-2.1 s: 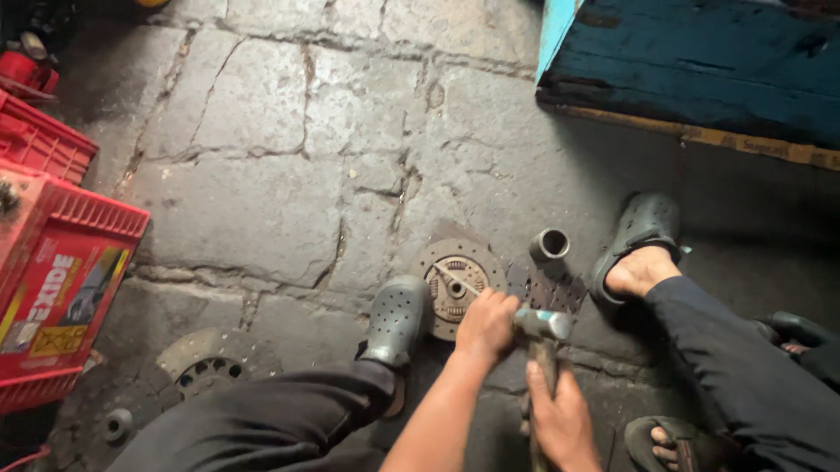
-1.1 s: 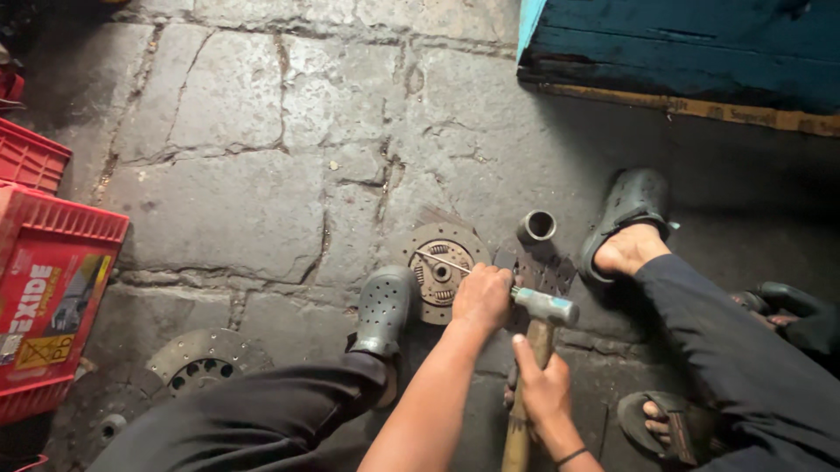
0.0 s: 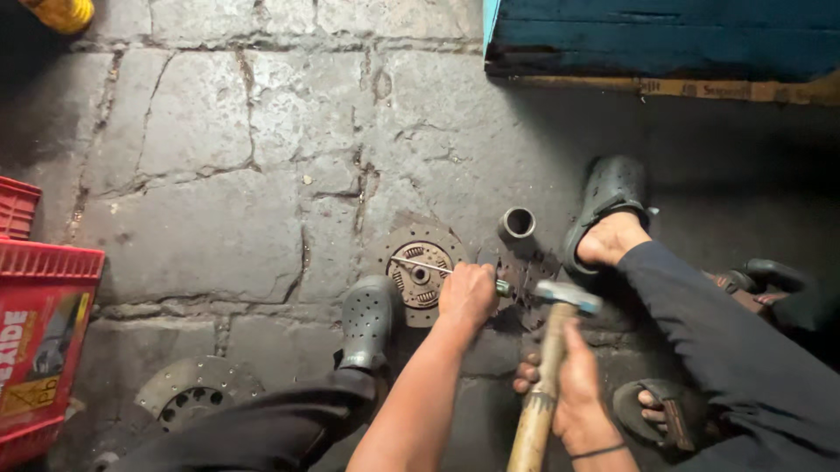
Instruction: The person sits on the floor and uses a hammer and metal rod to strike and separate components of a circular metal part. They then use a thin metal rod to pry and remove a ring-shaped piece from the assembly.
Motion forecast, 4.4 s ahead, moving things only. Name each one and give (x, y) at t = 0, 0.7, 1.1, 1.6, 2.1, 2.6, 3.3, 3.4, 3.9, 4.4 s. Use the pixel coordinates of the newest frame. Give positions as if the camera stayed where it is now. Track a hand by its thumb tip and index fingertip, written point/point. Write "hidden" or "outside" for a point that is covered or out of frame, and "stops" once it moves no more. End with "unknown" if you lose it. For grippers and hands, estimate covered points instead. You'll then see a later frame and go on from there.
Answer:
wooden-handled hammer: (551, 357) (565, 352) (571, 352) (571, 349) (557, 351) (556, 350) (520, 354) (559, 345) (535, 343) (508, 369)
long flat screwdriver: (449, 273) (450, 271) (447, 268) (445, 268) (442, 270) (443, 268) (426, 268) (432, 272) (425, 272) (425, 274)
left hand: (485, 283)/(487, 280) (485, 279)/(485, 279) (483, 279)/(485, 272) (479, 276)/(480, 271) (478, 278)/(479, 272) (476, 276)/(476, 271) (462, 280)/(462, 263) (466, 287)/(465, 262) (460, 291)/(457, 256) (459, 293)/(455, 254)
right hand: (577, 317)/(549, 334) (602, 328)/(567, 335) (620, 337)/(575, 338) (621, 334)/(575, 330) (607, 333)/(563, 332) (593, 318)/(560, 324) (539, 306)/(514, 325) (592, 311)/(558, 324) (571, 318)/(538, 327) (523, 336)/(512, 348)

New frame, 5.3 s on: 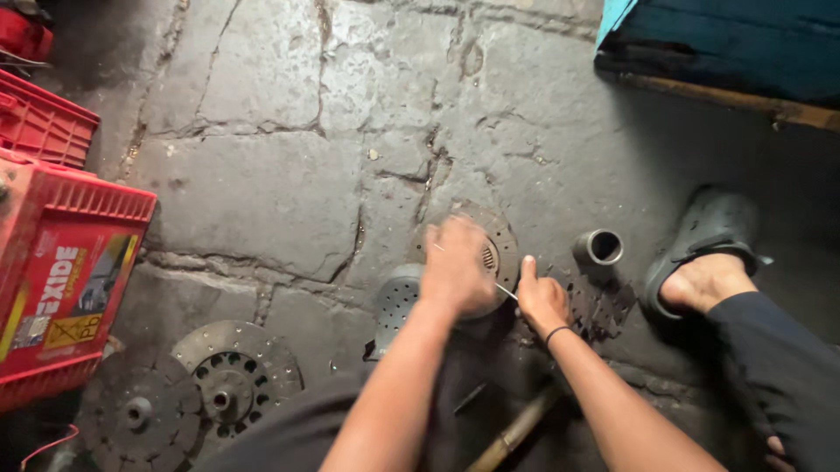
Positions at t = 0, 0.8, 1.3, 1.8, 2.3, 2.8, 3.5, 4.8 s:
long flat screwdriver: (512, 295) (491, 289) (498, 294) (503, 300) (505, 320) (511, 306) (488, 320) (526, 238)
left hand: (484, 273)/(475, 227) (444, 250)/(408, 220) (450, 242)/(441, 211) (456, 230)/(450, 206) (460, 222)/(454, 203) (458, 219)/(455, 205) (456, 218)/(454, 206) (462, 255)/(424, 239)
right hand: (531, 258)/(533, 294) (520, 272)/(533, 277) (521, 276)/(527, 291) (499, 293)/(517, 305) (515, 332)/(518, 343) (517, 322)/(506, 331) (506, 333)/(485, 352) (543, 246)/(518, 244)

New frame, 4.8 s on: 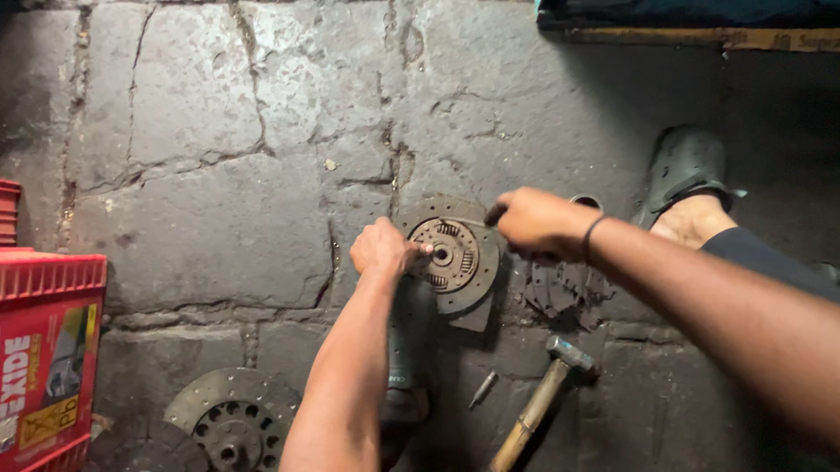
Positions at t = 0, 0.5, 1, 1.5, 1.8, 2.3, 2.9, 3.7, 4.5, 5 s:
long flat screwdriver: (491, 224) (454, 248) (453, 274) (500, 286) (501, 228) (457, 274) (482, 269) (494, 237) (477, 270) (487, 285)
clutch disc with spring hub: (442, 254) (439, 257) (441, 249) (446, 250) (449, 247) (449, 241) (455, 241) stops
perforated clutch friction ring: (442, 254) (439, 257) (441, 249) (446, 250) (449, 247) (449, 241) (455, 241) stops
left hand: (432, 249)/(390, 240) (434, 252)/(394, 241) (428, 247)/(385, 242) (434, 248)/(388, 241) (439, 250)/(392, 254) (438, 247)/(393, 260) (443, 204)/(422, 187) (441, 230)/(395, 227) (444, 229)/(402, 228) (442, 232)/(403, 236)
right hand: (510, 229)/(484, 231) (452, 260)/(466, 257) (455, 306)/(462, 282) (505, 298)/(502, 283) (508, 226)/(492, 231) (456, 302)/(458, 287) (489, 292)/(488, 277) (510, 255)/(493, 236) (484, 300)/(480, 271) (494, 305)/(489, 276)

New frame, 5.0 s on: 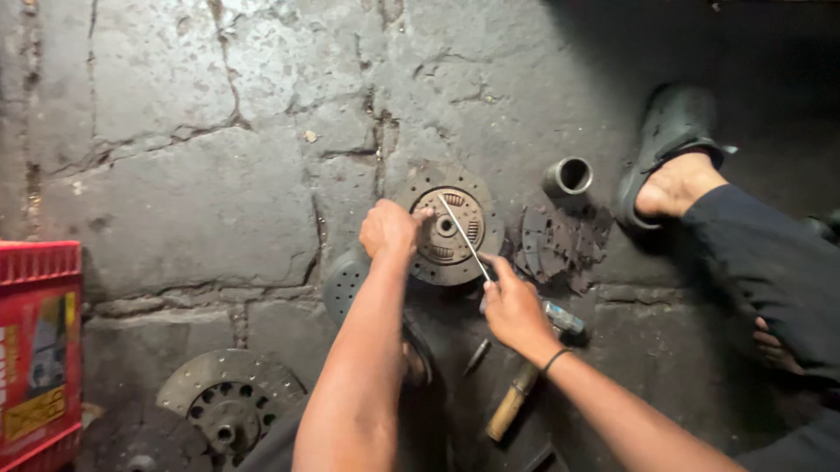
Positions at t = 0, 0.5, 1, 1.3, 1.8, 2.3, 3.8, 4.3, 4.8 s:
long flat screwdriver: (479, 264) (510, 239) (471, 204) (477, 246) (475, 244) (513, 240) (479, 237) (498, 202) (479, 224)
clutch disc with spring hub: (446, 226) (452, 227) (457, 224) (457, 227) (462, 219) (461, 220) (453, 200) stops
perforated clutch friction ring: (446, 226) (453, 225) (457, 221) (455, 222) (455, 218) (455, 220) (454, 214) stops
left hand: (432, 212)/(391, 219) (432, 221)/(395, 239) (436, 222)/(401, 239) (437, 224)/(402, 240) (431, 222)/(385, 206) (437, 207)/(393, 199) (437, 206)/(399, 179) (441, 216)/(390, 202) (440, 215)/(400, 212)
right hand: (487, 283)/(481, 255) (519, 247)/(502, 225) (497, 218)/(502, 214) (484, 274)/(479, 243) (484, 271)/(478, 241) (521, 257)/(515, 229) (492, 261)/(481, 232) (512, 214)/(500, 195) (490, 244)/(486, 221)

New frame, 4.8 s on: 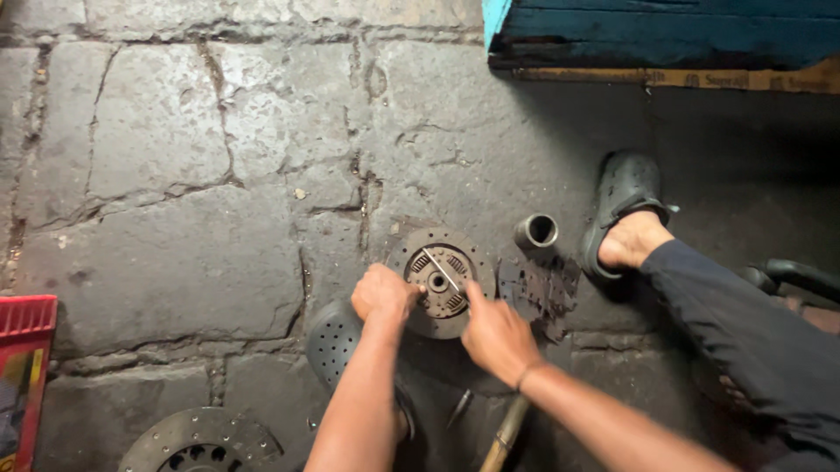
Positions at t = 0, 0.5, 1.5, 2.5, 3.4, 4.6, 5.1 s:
long flat screwdriver: (463, 296) (462, 306) (455, 262) (635, 289) (634, 277) (742, 260) (718, 260)
perforated clutch friction ring: (438, 282) (436, 282) (441, 285) (374, 259) (335, 225) (554, 322) (545, 302)
left hand: (425, 287)/(387, 284) (421, 290)/(377, 274) (415, 274)/(386, 262) (409, 278)/(413, 293) (403, 225)/(404, 248) (511, 304)/(509, 305) (451, 317)/(443, 323)
right hand: (474, 316)/(469, 293) (473, 328)/(466, 299) (467, 270)/(460, 263) (675, 328)/(654, 281) (664, 306)/(646, 273) (750, 320)/(713, 286) (731, 325)/(697, 289)

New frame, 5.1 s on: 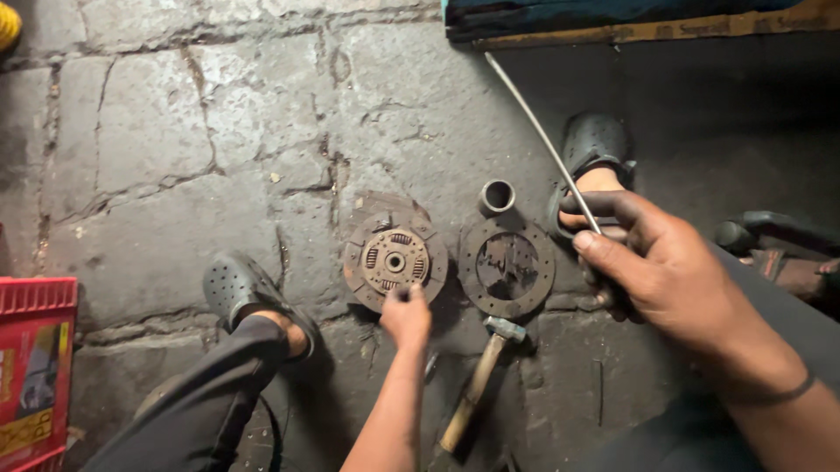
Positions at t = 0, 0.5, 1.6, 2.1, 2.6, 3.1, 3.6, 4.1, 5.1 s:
long flat screwdriver: (571, 187) (545, 186) (585, 128) (531, 143) (415, 304) (388, 296) (369, 279) (383, 310) (382, 294)
clutch disc with spring hub: (395, 262) (390, 259) (358, 274) (363, 277) (359, 283) (354, 287) (360, 285) (356, 291) (362, 292)
left hand: (413, 285)/(407, 293) (390, 298)/(398, 303) (376, 307)/(381, 271) (388, 311)/(386, 281) (371, 292)/(307, 296) (370, 297)/(314, 298) (376, 303)/(323, 300) (369, 307)/(308, 300) (369, 305)/(321, 285)
right hand: (580, 242)/(563, 218) (562, 242)/(544, 223) (579, 211)/(594, 154) (557, 216)/(561, 171) (432, 321)/(425, 301) (402, 308)/(397, 286) (377, 295)/(384, 279) (399, 338)/(396, 319) (401, 314)/(389, 293)

